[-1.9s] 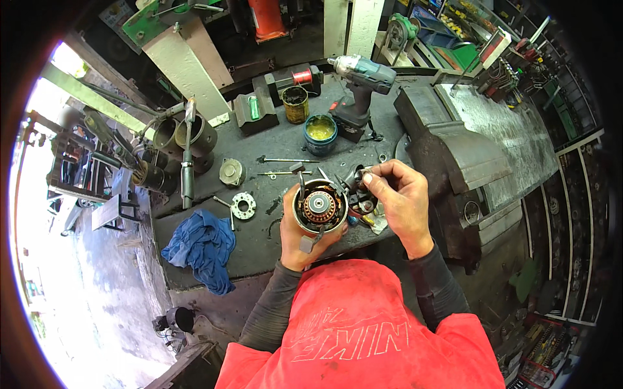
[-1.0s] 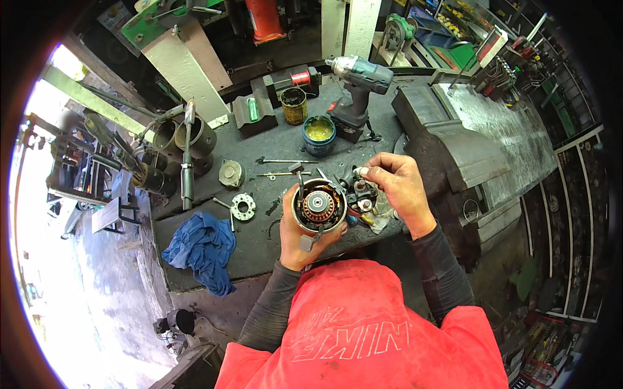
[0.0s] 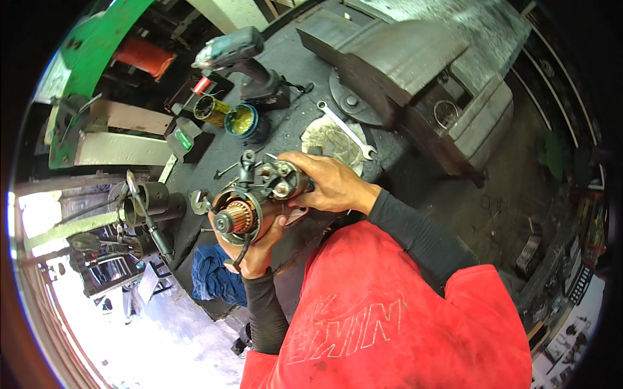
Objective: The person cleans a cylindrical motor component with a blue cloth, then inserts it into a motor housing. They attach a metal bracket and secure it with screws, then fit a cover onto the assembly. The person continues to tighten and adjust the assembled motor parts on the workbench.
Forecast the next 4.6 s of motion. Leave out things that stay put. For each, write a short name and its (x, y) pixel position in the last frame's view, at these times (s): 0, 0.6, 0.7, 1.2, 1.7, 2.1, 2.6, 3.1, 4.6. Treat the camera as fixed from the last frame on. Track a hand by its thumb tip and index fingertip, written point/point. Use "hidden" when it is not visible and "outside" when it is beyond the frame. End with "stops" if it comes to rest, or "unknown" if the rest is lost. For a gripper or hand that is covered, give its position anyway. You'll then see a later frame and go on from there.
steel cylindrical motor housing with brush leads: (251, 214) (240, 222) (241, 221) (244, 214) (247, 213) (247, 213) (229, 219) (186, 256) (196, 243)
starter motor body with solenoid and armature: (284, 189) (279, 196) (279, 195) (281, 192) (281, 195) (282, 195) (280, 197) (278, 202) (284, 206)
left hand: (284, 222)/(227, 197) (269, 228)/(245, 210) (268, 225)/(245, 207) (275, 221)/(228, 196) (279, 225)/(227, 198) (280, 227)/(231, 198) (266, 233)/(216, 196) (208, 284)/(155, 214) (208, 292)/(180, 210)
right hand: (294, 201)/(281, 160) (289, 208)/(275, 163) (289, 206)/(277, 163) (282, 213)/(274, 164) (284, 217)/(275, 168) (285, 216)/(280, 169) (285, 217)/(280, 171) (291, 216)/(285, 167) (297, 223)/(290, 175)

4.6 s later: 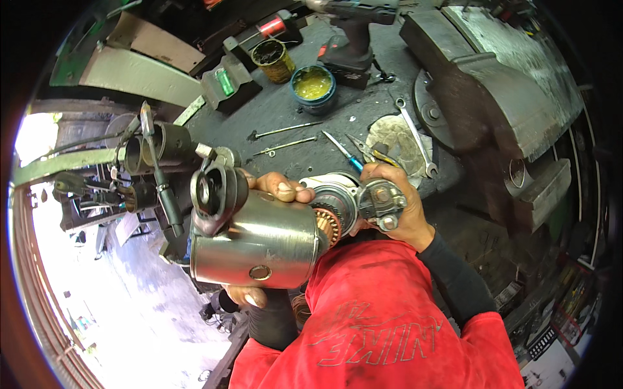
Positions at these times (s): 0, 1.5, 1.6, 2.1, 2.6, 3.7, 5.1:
steel cylindrical motor housing with brush leads: (253, 241) (236, 231) (243, 232) (278, 227) (302, 229) (312, 211) (311, 211)
starter motor body with solenoid and armature: (352, 206) (348, 201) (350, 201) (361, 194) (351, 195) stops
left hand: (259, 310)/(233, 184) (217, 297)/(235, 162) (216, 300)/(241, 160) (275, 271)/(266, 157) (318, 253)/(302, 177) (312, 251)/(308, 162) (329, 241)/(287, 168)
right hand: (352, 225)/(370, 174) (351, 227)/(370, 172) (352, 227)/(369, 171) (351, 217)/(367, 167) (347, 218)/(363, 167) (345, 217)/(360, 162) (347, 218)/(359, 167)

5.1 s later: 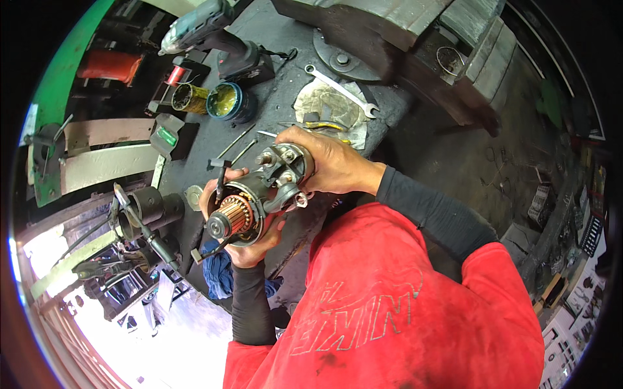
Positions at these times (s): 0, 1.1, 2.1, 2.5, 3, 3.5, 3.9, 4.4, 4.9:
steel cylindrical motor housing with brush leads: (250, 204) (251, 201) (219, 233) (209, 235) (189, 239) (197, 239) (199, 239) (209, 224) (214, 217)
starter motor body with solenoid and armature: (285, 172) (286, 167) (270, 183) (270, 182) (268, 183) (265, 185) (262, 183) (269, 181) (272, 178)
left hand: (284, 222)/(211, 180) (287, 213)/(222, 170) (240, 241)/(202, 203) (226, 243)/(196, 200) (205, 243)/(174, 212) (200, 259)/(166, 214) (201, 261)/(172, 213) (214, 244)/(181, 200) (228, 239)/(182, 202)
right hand: (296, 195)/(277, 147) (297, 192)/(277, 142) (283, 194)/(269, 150) (284, 192)/(270, 148) (281, 194)/(265, 146) (280, 179)/(256, 140) (272, 185)/(256, 140) (286, 185)/(268, 150) (290, 183)/(271, 145)

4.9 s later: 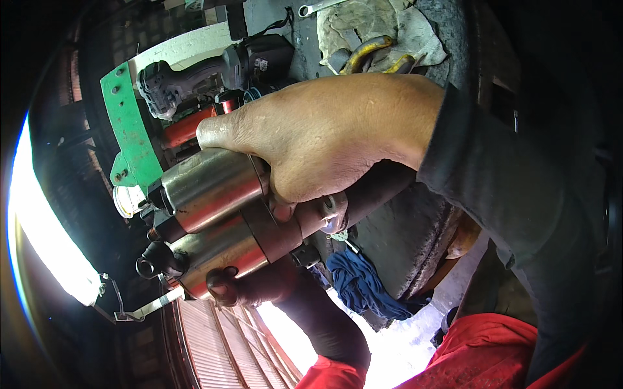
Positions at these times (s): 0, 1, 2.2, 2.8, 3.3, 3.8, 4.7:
steel cylindrical motor housing with brush leads: (218, 256) (222, 256) (218, 257) (233, 253) (205, 254) (244, 238) (256, 308)
starter motor body with solenoid and armature: (243, 200) (244, 197) (250, 194) (252, 193) (289, 164) (292, 190) (292, 219)
left hand: (202, 285)/(190, 244) (209, 282)/(201, 233) (182, 318)/(167, 256) (186, 284)/(176, 258) (200, 327)/(201, 226) (244, 310)/(213, 255) (227, 319)/(235, 306)
right hand: (287, 194)/(236, 154) (285, 195)/(236, 161) (286, 209)/(228, 164) (292, 208)/(237, 166) (326, 189)/(257, 139) (319, 207)/(269, 158) (322, 233)/(254, 196)

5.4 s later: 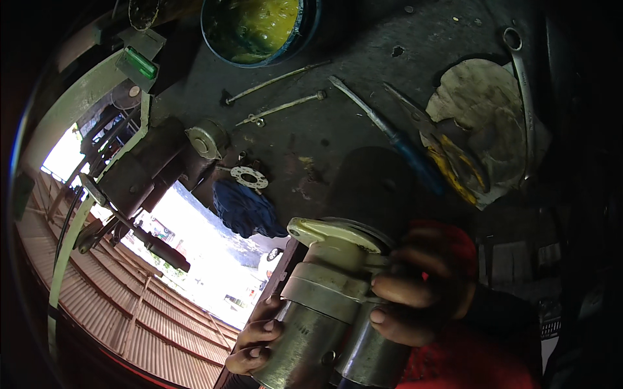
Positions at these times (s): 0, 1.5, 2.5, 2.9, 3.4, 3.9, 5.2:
steel cylindrical motor housing with brush leads: (306, 346) (305, 325) (309, 320) (304, 319) (306, 320) (301, 332) hidden
starter motor body with solenoid and armature: (346, 288) (354, 298) (361, 292) (358, 289) (357, 291) (356, 293) (342, 292)
left hand: (281, 366)/(250, 352) (318, 329)/(284, 307) (301, 320)/(281, 301) (296, 320)/(275, 304) (291, 321)/(272, 306) (271, 326)/(266, 323) unknown
right hand: (373, 311)/(372, 318) (379, 326)/(338, 296) (384, 317)/(358, 304) (377, 323)/(358, 300) (374, 323)/(358, 303) (375, 324)/(359, 302) (364, 313)/(363, 314)

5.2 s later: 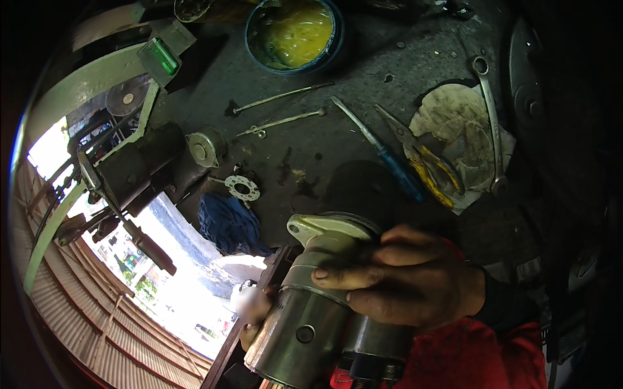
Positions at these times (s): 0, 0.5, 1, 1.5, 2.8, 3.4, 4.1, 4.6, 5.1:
steel cylindrical motor housing with brush leads: hidden hidden hidden hidden (302, 320) (307, 308) (299, 325) (298, 332) (296, 332)
starter motor body with solenoid and armature: (341, 282) (340, 282) (340, 281) (339, 282) (311, 356) (348, 283) (345, 280) stops
right hand: (362, 304)/(362, 303) (361, 300)/(365, 301) (361, 301)/(363, 302) (362, 298)/(365, 301) (333, 375)/(322, 361) (387, 323)/(342, 282) (376, 304)/(338, 286) (374, 309)/(340, 288) (372, 307)/(340, 287)

